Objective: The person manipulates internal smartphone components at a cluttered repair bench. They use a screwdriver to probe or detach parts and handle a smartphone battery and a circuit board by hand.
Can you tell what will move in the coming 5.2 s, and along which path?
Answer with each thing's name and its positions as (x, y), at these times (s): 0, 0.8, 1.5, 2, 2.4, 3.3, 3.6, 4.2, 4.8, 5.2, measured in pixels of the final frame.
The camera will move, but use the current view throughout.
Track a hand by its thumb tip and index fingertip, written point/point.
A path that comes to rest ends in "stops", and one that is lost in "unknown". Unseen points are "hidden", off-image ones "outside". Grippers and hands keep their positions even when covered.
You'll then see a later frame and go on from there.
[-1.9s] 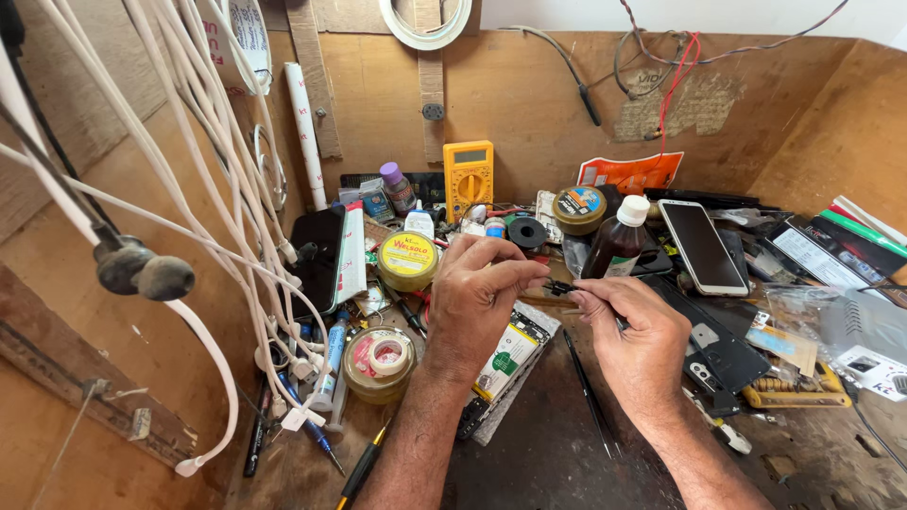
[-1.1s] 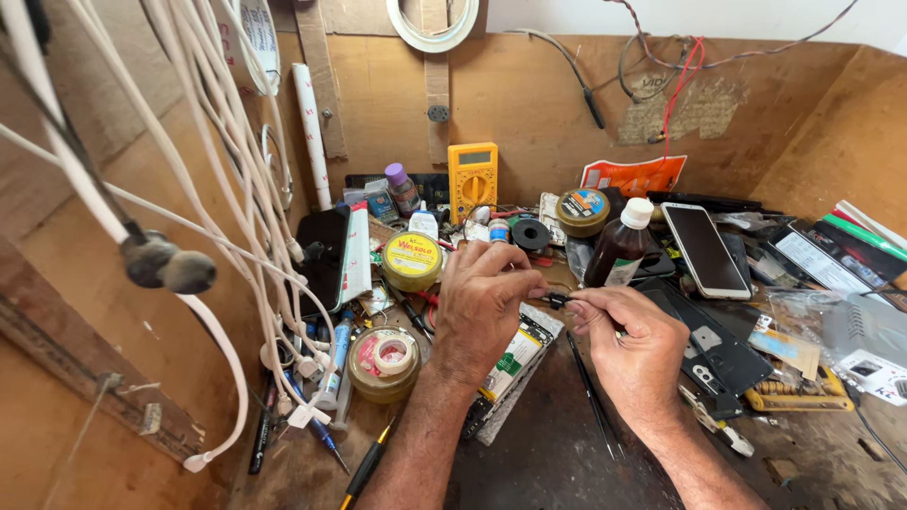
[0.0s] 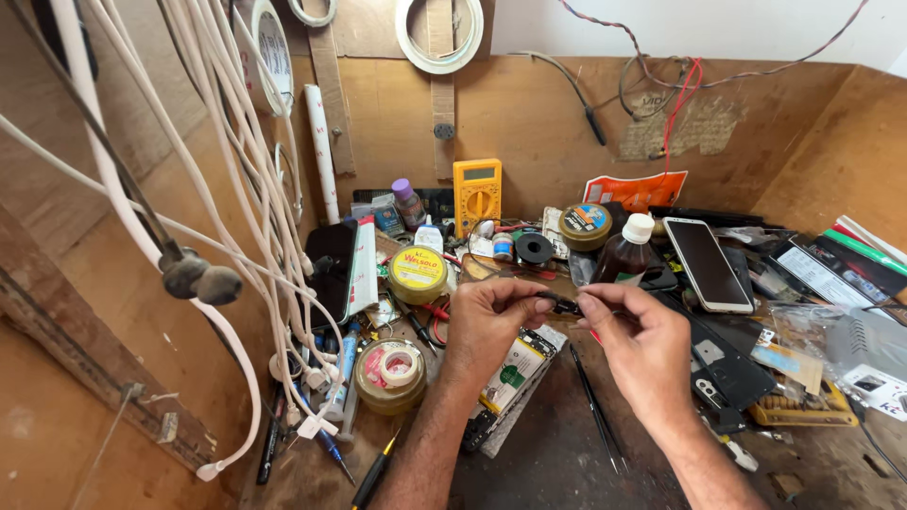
small red-handled screwdriver: (595, 334) (600, 337) (605, 340) (604, 340) (604, 341) (605, 348) (605, 350) hidden hidden hidden
right hand: (586, 304)/(583, 293) (574, 300)/(570, 304) (570, 312)/(576, 303) (570, 315)/(572, 304) (569, 319)/(570, 305) (585, 306)/(581, 294) (580, 294)/(573, 293) (567, 294)/(558, 302) stops

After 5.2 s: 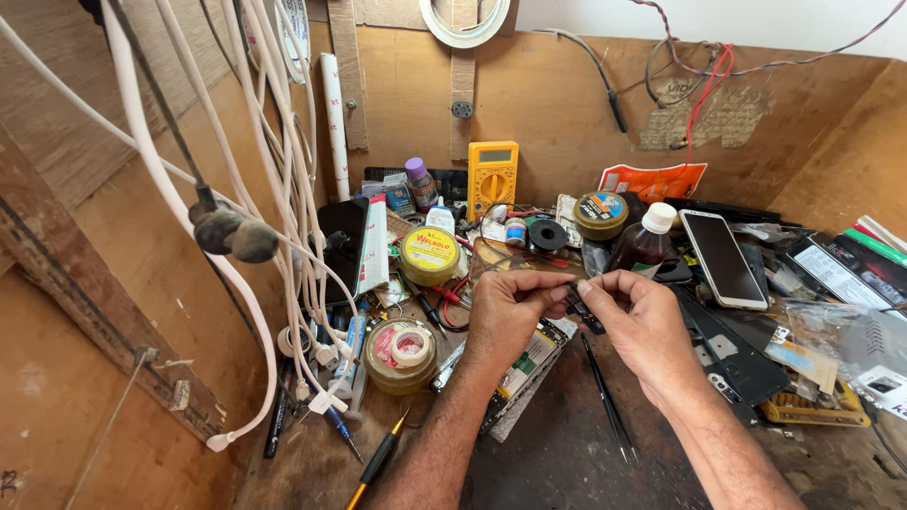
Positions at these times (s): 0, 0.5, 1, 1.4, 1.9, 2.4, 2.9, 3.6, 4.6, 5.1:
small black phone circuit board: (584, 309) (582, 309) (583, 299) (578, 293) (569, 289) (584, 299) (586, 302) (585, 305) (572, 282) (570, 284)
left hand: (561, 291)/(570, 276) (562, 291)/(571, 276) (556, 281)/(564, 266) (557, 280)/(563, 264) (558, 282)/(563, 267) (559, 281)/(565, 267) (562, 283)/(568, 270) (559, 283)/(569, 272) (561, 280)/(566, 268) (558, 270)/(569, 273)
right hand: (584, 288)/(580, 295) (581, 290)/(585, 296) (603, 278)/(596, 276) (596, 283)/(598, 278) (581, 286)/(588, 281) (591, 282)/(581, 286) (588, 282)/(581, 289) (586, 283)/(579, 290) (586, 279)/(580, 282) (580, 285)/(580, 284)

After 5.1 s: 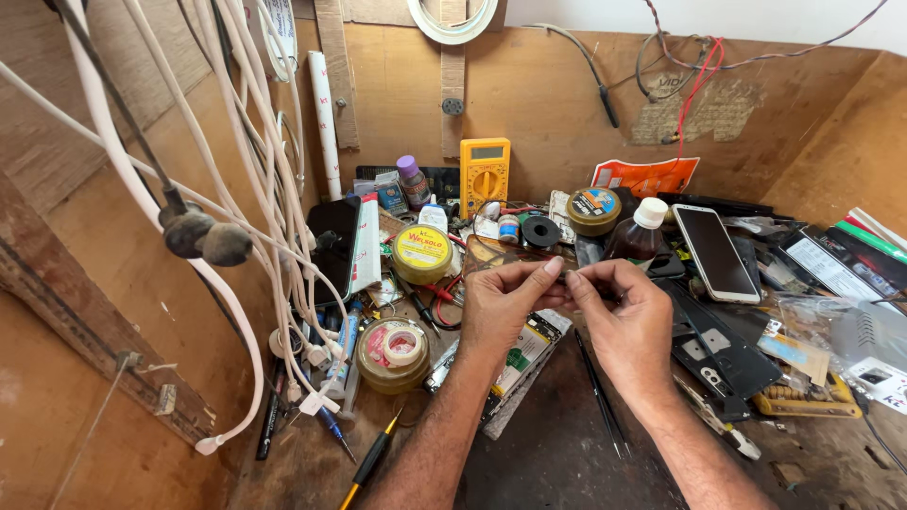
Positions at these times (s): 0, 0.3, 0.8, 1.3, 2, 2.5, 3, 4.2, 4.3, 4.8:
left hand: (551, 264)/(562, 267) (555, 269)/(561, 269) (550, 271)/(554, 270) (552, 276)/(559, 274) (556, 279)/(563, 277) (556, 282)/(563, 280) (557, 284)/(563, 283) (550, 277)/(553, 278) (552, 277)/(554, 282) (564, 279)/(562, 265)
right hand: (573, 279)/(573, 278) (572, 282)/(574, 280) (583, 276)/(570, 278) (566, 283)/(565, 283) (571, 287)/(568, 289) (571, 289)/(567, 292) (570, 290)/(566, 293) (581, 294)/(579, 288) stops

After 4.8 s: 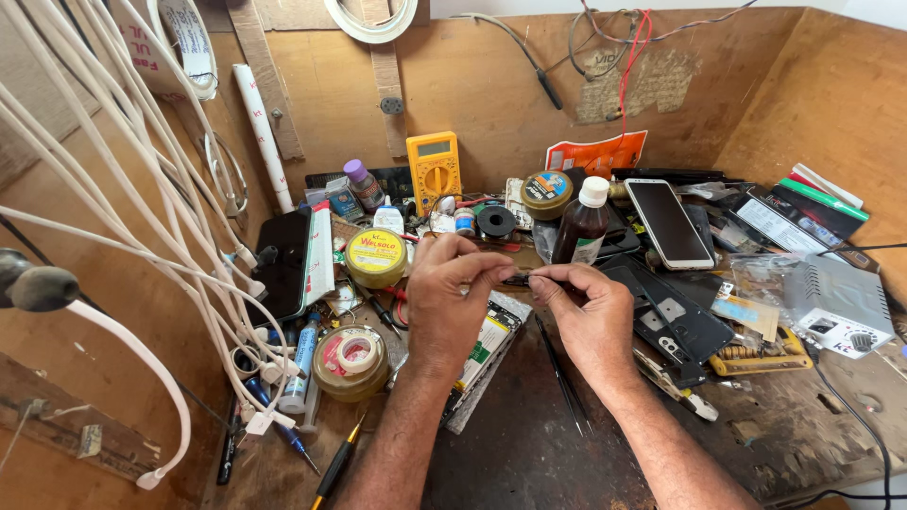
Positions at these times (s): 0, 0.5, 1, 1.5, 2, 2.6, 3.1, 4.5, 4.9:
left hand: (510, 270)/(506, 257) (515, 282)/(512, 272) (517, 283)/(511, 277) (517, 285)/(510, 272) (521, 294)/(511, 260) (509, 282)/(512, 276) (508, 280)/(513, 278) (508, 275)/(508, 272) (511, 278)/(511, 270)
right hand: (536, 283)/(535, 274) (535, 285)/(534, 277) (538, 286)/(535, 279) (539, 283)/(537, 276) (546, 283)/(542, 273) (546, 271)/(534, 266) (531, 275)/(523, 276) (559, 264)/(550, 261) (554, 270)/(547, 264)

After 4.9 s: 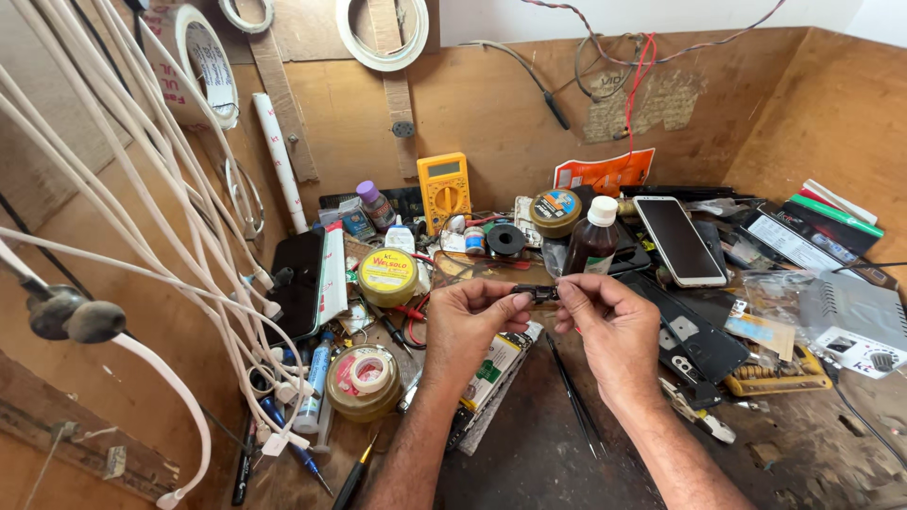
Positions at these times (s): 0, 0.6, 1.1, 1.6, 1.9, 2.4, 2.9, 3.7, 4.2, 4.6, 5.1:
small black phone circuit board: (536, 292) (538, 295) (541, 297) (540, 301) (540, 300) (535, 289) (529, 296) (527, 302) (528, 296) (526, 306) (521, 313)
left hand: (522, 296)/(522, 288) (520, 290)/(517, 276) (525, 297)/(521, 289) (520, 298)/(519, 293) (527, 310)/(515, 269) (525, 297)/(520, 286) (522, 301)/(524, 293) (524, 308)/(523, 302) (516, 296)/(516, 286) (505, 285)/(511, 274) (508, 292)/(519, 282)
right hand: (564, 288)/(558, 282) (564, 293)/(561, 284) (564, 294)/(561, 285) (565, 295)/(561, 290) (570, 295)/(566, 285) (567, 289)/(564, 276) (545, 289)/(538, 285) (541, 294)/(536, 286) (543, 296)/(539, 293) (559, 279)/(541, 283) (539, 284)/(530, 284)

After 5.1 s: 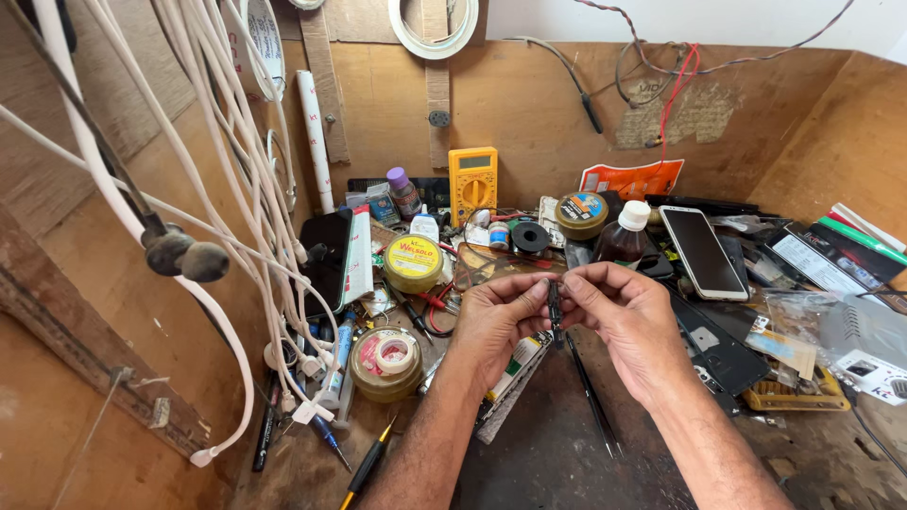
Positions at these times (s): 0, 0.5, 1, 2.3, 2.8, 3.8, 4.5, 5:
small black phone circuit board: (554, 309) (555, 310) (556, 319) (556, 311) (555, 315) (556, 296) (598, 285) (570, 261)
left hand: (542, 287)/(553, 279) (543, 288)/(552, 281) (549, 293)/(556, 288) (545, 290)/(554, 284) (545, 290)/(554, 283) (538, 276)/(546, 265) (573, 308)/(574, 303) (550, 283)/(552, 280)
right hand: (577, 281)/(567, 281) (574, 284)/(565, 286) (569, 287)/(565, 292) (575, 280)/(568, 283) (566, 283)/(564, 289) (562, 333)/(572, 322) (600, 318)/(587, 318) (605, 315)/(594, 305)

